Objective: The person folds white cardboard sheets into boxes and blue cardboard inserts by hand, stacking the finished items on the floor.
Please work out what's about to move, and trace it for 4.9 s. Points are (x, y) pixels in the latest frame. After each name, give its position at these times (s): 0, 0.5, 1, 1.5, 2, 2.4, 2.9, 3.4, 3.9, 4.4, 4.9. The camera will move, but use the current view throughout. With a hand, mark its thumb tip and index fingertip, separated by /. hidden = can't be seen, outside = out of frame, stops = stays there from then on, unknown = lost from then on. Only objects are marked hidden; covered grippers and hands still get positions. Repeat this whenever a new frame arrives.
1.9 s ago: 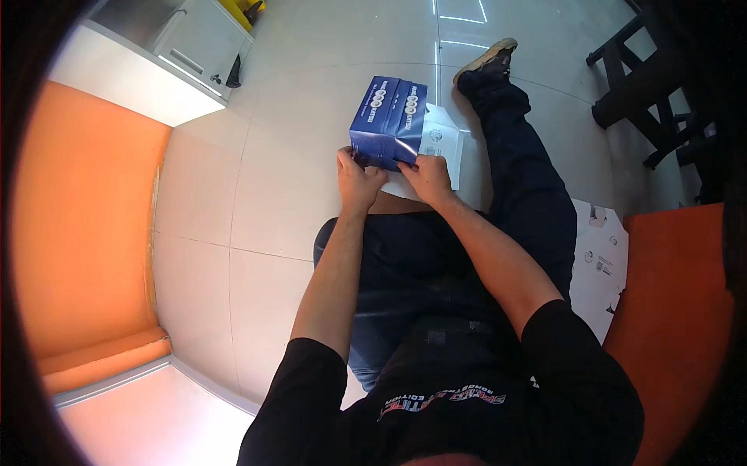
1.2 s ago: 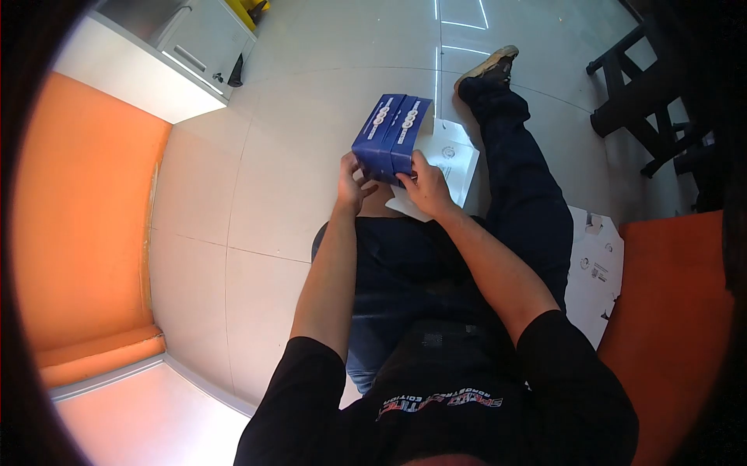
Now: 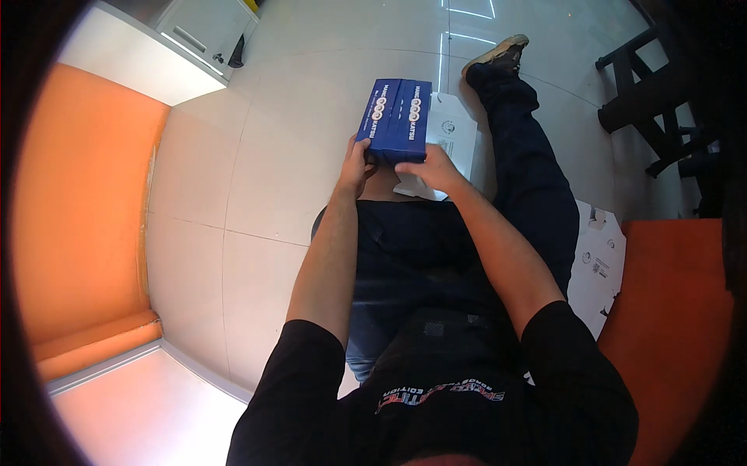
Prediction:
left hand: (369, 136)/(367, 128) (366, 140)/(367, 128) (365, 141)/(366, 129) (369, 136)/(370, 131) (393, 165)/(361, 135) (393, 161)/(362, 136) (389, 158)/(361, 136) (386, 156)/(362, 133) (392, 156)/(361, 130) (396, 155)/(357, 127) (388, 156)/(355, 128)
right hand: (398, 157)/(401, 147) (406, 163)/(411, 159) (413, 174)/(416, 169) (403, 172)/(410, 160) (397, 163)/(404, 160) (390, 161)/(399, 159) (388, 156)/(395, 150) (393, 163)/(401, 159) (389, 157)/(399, 151) (387, 151)/(400, 156) (384, 152)/(392, 153)

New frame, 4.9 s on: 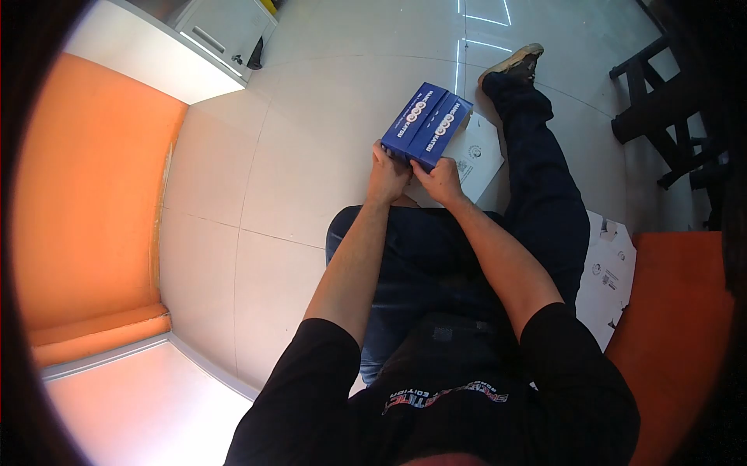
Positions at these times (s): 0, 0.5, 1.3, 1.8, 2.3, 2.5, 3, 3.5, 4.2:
stack of nested blue cardboard boxes: (434, 132) (437, 133) (437, 132) (438, 135) (438, 134) (439, 134) (447, 129) stops
left hand: (413, 163)/(382, 134) (419, 167)/(387, 134) (403, 161)/(397, 123) (405, 147)/(407, 126) (411, 148)/(408, 127) (412, 148)/(410, 127) (418, 158)/(439, 150) (428, 166)/(440, 168) (438, 167)/(440, 162)
right hand: (411, 160)/(418, 161) (417, 167)/(422, 160) (418, 169)/(424, 159) (431, 175)/(432, 167) (430, 173)/(435, 166) (429, 172)/(434, 164) (435, 169)/(434, 164) stops

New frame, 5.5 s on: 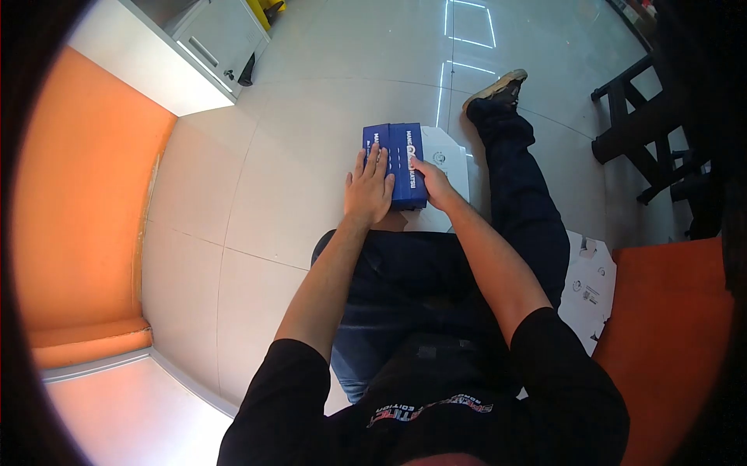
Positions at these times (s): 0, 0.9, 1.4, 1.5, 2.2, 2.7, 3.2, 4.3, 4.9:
stack of nested blue cardboard boxes: (404, 169) (395, 170) (401, 149) (400, 154) (388, 148) (389, 154) stops
blue and white cardboard box blank: (586, 293) (586, 293) (586, 293) (586, 293) (586, 293) (586, 293) (566, 312) (567, 359) (593, 390)
left hand: (390, 173)/(383, 148) (355, 138)/(367, 139) (374, 164)/(334, 99) (375, 159)/(339, 101) (374, 173)/(369, 148) (364, 171)/(353, 150) (360, 168)/(336, 146) (509, 386)/(522, 385) (529, 392)/(514, 388)
right hand: (412, 152)/(400, 159) (403, 176)/(396, 170) (414, 159)/(405, 144) (415, 153)/(405, 140) (417, 176)/(421, 161) (592, 267)/(608, 255) (586, 350)/(596, 347) (608, 361)/(600, 341) (601, 412)/(621, 392)

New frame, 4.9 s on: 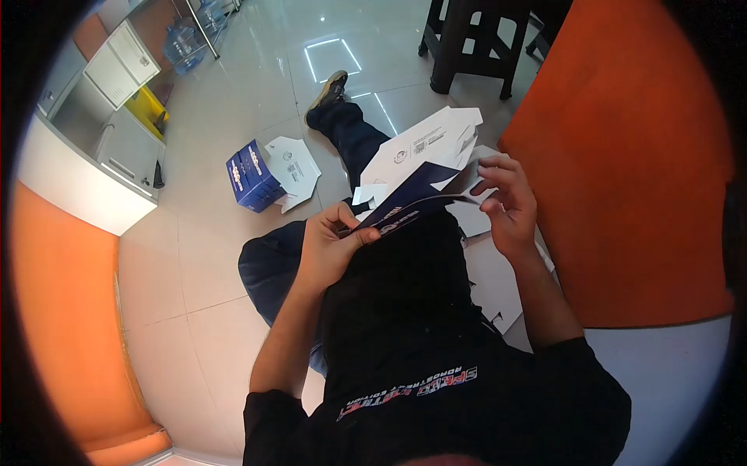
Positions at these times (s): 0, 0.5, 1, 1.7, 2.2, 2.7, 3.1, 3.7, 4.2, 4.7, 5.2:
blue and white cardboard box blank: (414, 175) (315, 128) (312, 163) (376, 192) (369, 180) (361, 174) (387, 185) (428, 220) (421, 213) (367, 151) (370, 168)
blue and white cardboard box blank: (476, 177) (458, 162) (482, 199) stops
left hand: (378, 226)/(359, 229) (281, 186)/(269, 195) (324, 208)/(306, 203) (353, 185)/(356, 157) (389, 204)/(376, 176) (393, 207)/(381, 171) (368, 185)/(385, 178) (420, 220)/(420, 217) (419, 225)/(392, 187) (372, 226)/(354, 196) (362, 162)/(380, 160)
right hand: (477, 199)/(480, 171) (539, 185)/(534, 174) (542, 195)/(540, 163) (422, 252)/(408, 240) (421, 231)/(403, 206) (412, 225)/(394, 196) (473, 156)/(465, 118) (433, 198)/(413, 175) (429, 245)/(407, 210) (456, 186)/(471, 134) (427, 209)/(424, 200)

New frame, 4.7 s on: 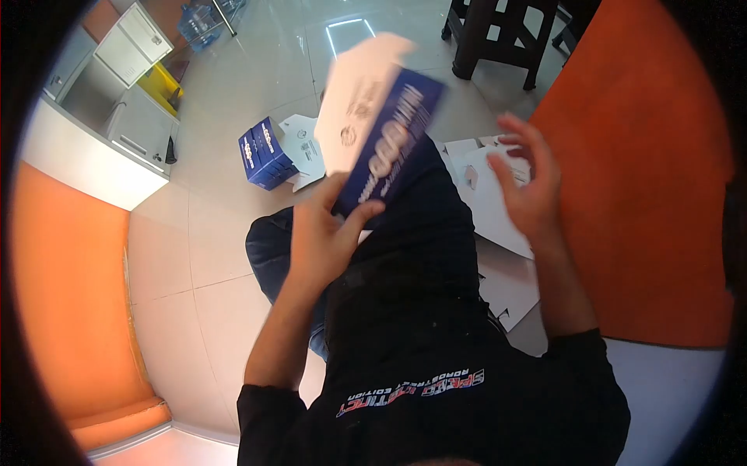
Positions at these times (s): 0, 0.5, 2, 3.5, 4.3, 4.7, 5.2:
blue and white cardboard box blank: (379, 134) (379, 153) (433, 202) (404, 218) (410, 202) (411, 197) (398, 179)
left hand: (380, 214)/(363, 180) (372, 146)/(392, 144) (435, 207)/(434, 200) (400, 164)/(411, 163) (380, 166)/(397, 157) (409, 197)/(406, 171) (402, 190)/(398, 161)
right hand: (473, 177)/(492, 123) (439, 200)/(436, 191) (491, 252)/(480, 183) (432, 250)/(424, 214) (461, 251)/(451, 213) (446, 253)/(440, 228) (428, 220)/(422, 202)

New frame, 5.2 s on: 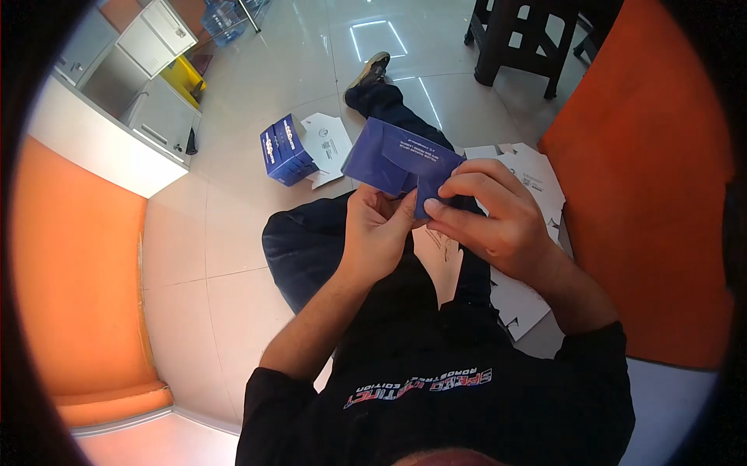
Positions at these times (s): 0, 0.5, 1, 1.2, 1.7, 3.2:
blue and white cardboard box blank: (414, 181) (390, 168) (343, 95) (348, 68) (322, 123) (318, 146)
left hand: (418, 192)/(415, 163) (396, 192)/(396, 155) (308, 142)/(322, 127) (256, 119)/(242, 106) (295, 164)/(285, 147) (295, 162)/(275, 154)
right hand: (442, 222)/(437, 204) (427, 193)/(420, 124) (368, 132)/(365, 118) (330, 85)/(336, 82) (302, 120)/(305, 115) (327, 179)/(324, 166)

